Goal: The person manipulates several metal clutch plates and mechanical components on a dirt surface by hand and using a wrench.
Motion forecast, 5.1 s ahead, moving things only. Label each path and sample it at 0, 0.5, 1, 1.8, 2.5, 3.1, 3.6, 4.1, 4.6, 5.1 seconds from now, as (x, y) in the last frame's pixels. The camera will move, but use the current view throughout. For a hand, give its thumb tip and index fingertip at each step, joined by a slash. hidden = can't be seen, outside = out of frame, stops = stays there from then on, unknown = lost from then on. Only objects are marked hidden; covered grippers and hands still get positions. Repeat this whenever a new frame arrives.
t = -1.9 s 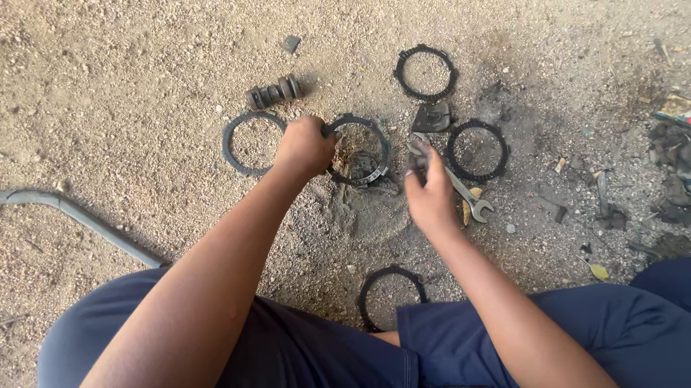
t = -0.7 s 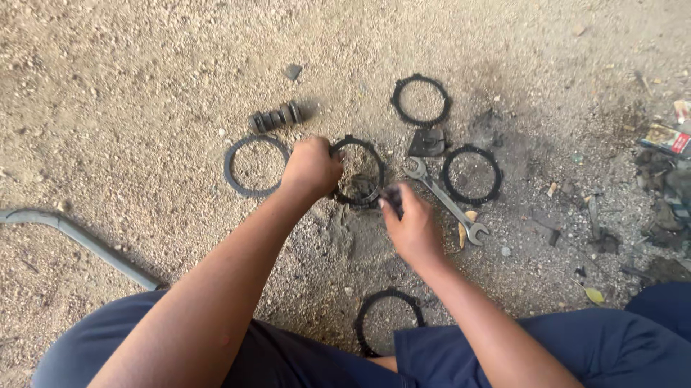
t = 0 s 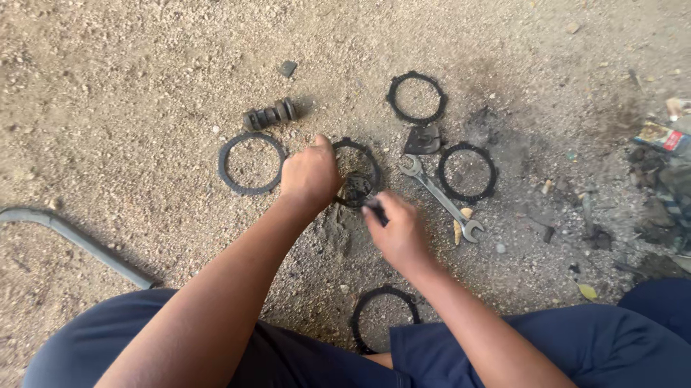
small dark piece of sandpaper: (377, 210) (386, 202) (383, 198) (383, 200) (377, 194) (368, 194) (368, 205) (369, 195) (373, 206) (374, 196)
left hand: (327, 170)/(316, 149) (323, 162)/(321, 153) (322, 163)/(314, 151) (321, 161)/(308, 156) (360, 223)/(361, 150) (358, 224)/(351, 149) (363, 221)/(354, 146) (363, 225)/(356, 149) stops
right hand: (366, 209)/(371, 211) (374, 203)/(376, 205) (369, 199)/(373, 202) (375, 196)/(377, 187) (383, 203)/(379, 192) (372, 207)/(367, 184) (379, 213)/(368, 195) (384, 211)/(370, 190) (381, 214)/(371, 191) (380, 208)/(373, 188)

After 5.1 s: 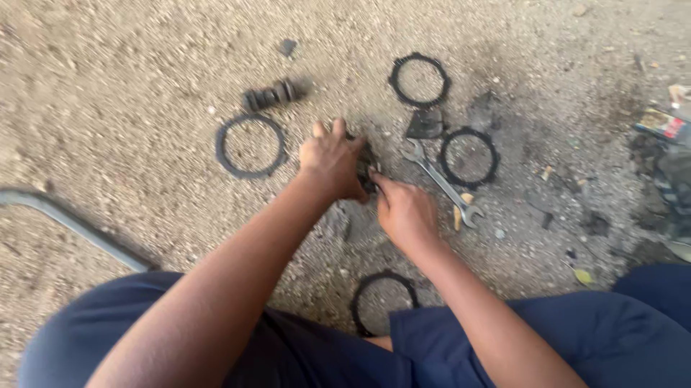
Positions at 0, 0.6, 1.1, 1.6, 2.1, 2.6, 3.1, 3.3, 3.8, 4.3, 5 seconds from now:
small dark piece of sandpaper: (376, 182) (373, 175) (370, 188) (373, 185) (376, 179) (374, 185) (373, 190) (386, 182) (406, 153) (407, 194) (385, 181)
right hand: (382, 195)/(375, 174) (381, 193)/(375, 167) (373, 199)/(369, 173) (382, 196)/(371, 171) (383, 194)/(376, 166) (379, 200)/(372, 175) (381, 204)/(372, 175) (392, 183)/(383, 163) (422, 147)/(396, 134) (404, 199)/(405, 190) (390, 192)/(379, 180)

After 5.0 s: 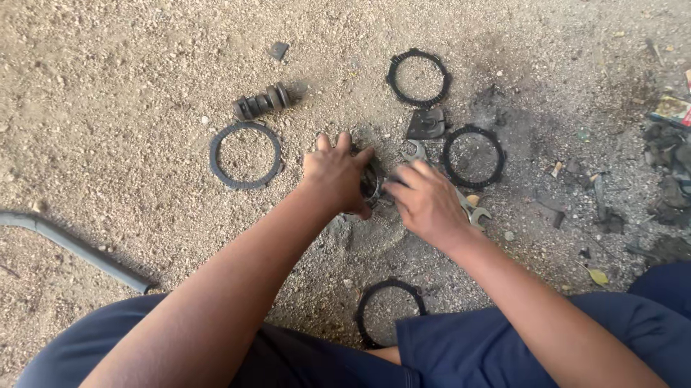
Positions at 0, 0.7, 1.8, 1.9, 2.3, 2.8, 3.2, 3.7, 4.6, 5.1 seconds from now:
small dark piece of sandpaper: (391, 188) (386, 188) (396, 191) (397, 180) (408, 172) (405, 170) (412, 166) (402, 184) (397, 178) (395, 182)
right hand: (396, 198)/(385, 186) (393, 202)/(385, 190) (394, 198)/(385, 185) (394, 183)/(389, 171) (404, 172)/(401, 164) (401, 168)/(390, 169) (404, 167)/(403, 154) (387, 186)/(392, 185) (389, 185)/(389, 170) (384, 188)/(391, 179)

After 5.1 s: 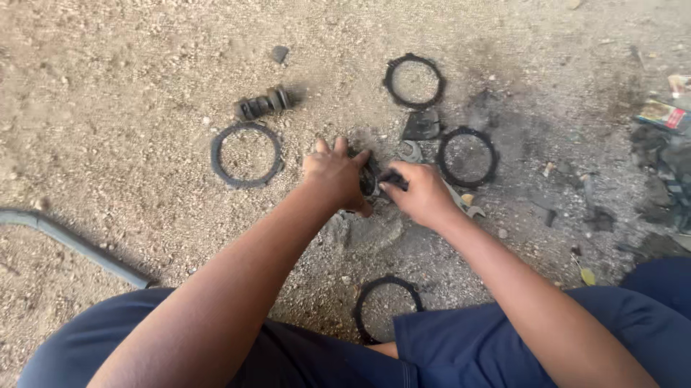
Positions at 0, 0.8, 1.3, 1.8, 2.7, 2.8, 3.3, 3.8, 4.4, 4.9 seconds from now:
small dark piece of sandpaper: (394, 180) (387, 182) (387, 175) (387, 176) (424, 196) (416, 194) (393, 188) (393, 183) (392, 186) (401, 178)
right hand: (384, 187)/(390, 178) (382, 189)/(381, 176) (384, 184)/(385, 167) (383, 184)/(388, 169) (415, 204)/(416, 187) (404, 197)/(406, 183) (386, 194)/(388, 179) (386, 191)/(393, 186) (385, 191)/(391, 183) (393, 182)/(397, 178)

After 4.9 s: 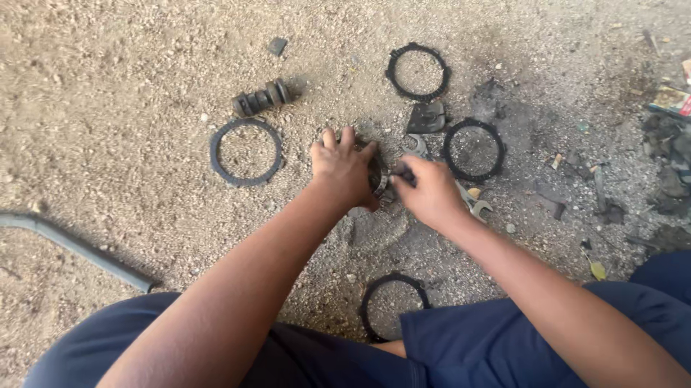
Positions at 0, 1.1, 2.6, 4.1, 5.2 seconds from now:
small dark piece of sandpaper: (405, 174) (393, 205) (391, 178) stops
left hand: (375, 215)/(372, 141) (354, 220)/(382, 152) (355, 217)/(377, 149) (356, 218)/(376, 146) (362, 216)/(375, 146)
right hand: (397, 178)/(401, 174) (388, 217)/(383, 208) (379, 186)/(386, 179) (382, 186)/(386, 173) (388, 186)/(390, 176)

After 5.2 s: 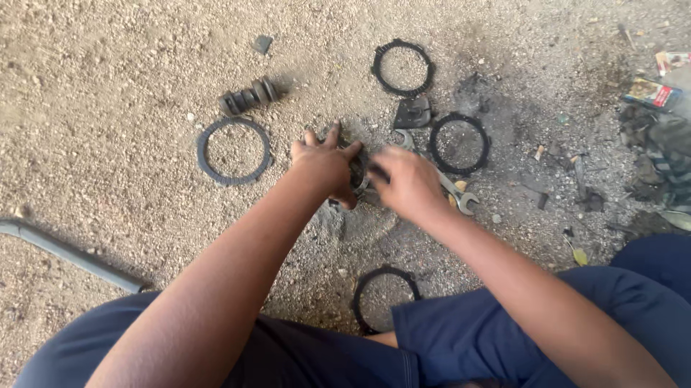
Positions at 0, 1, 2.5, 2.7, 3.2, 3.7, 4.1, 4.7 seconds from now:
small dark piece of sandpaper: (378, 172) (366, 193) (374, 170) (376, 176) (373, 173) (399, 147) (383, 196) (376, 173)
left hand: (350, 212)/(361, 143) (346, 211)/(361, 142) (344, 209)/(357, 146) (346, 211)/(358, 144) (345, 207)/(356, 147) (342, 212)/(358, 141) (334, 208)/(358, 137) (343, 206)/(357, 137)
right hand: (375, 181)/(376, 171) (367, 189)/(370, 183) (368, 177)/(372, 163) (369, 178)/(376, 166) (369, 177)/(372, 170) (387, 151)/(389, 145) (372, 206)/(372, 200) (368, 177)/(369, 167)

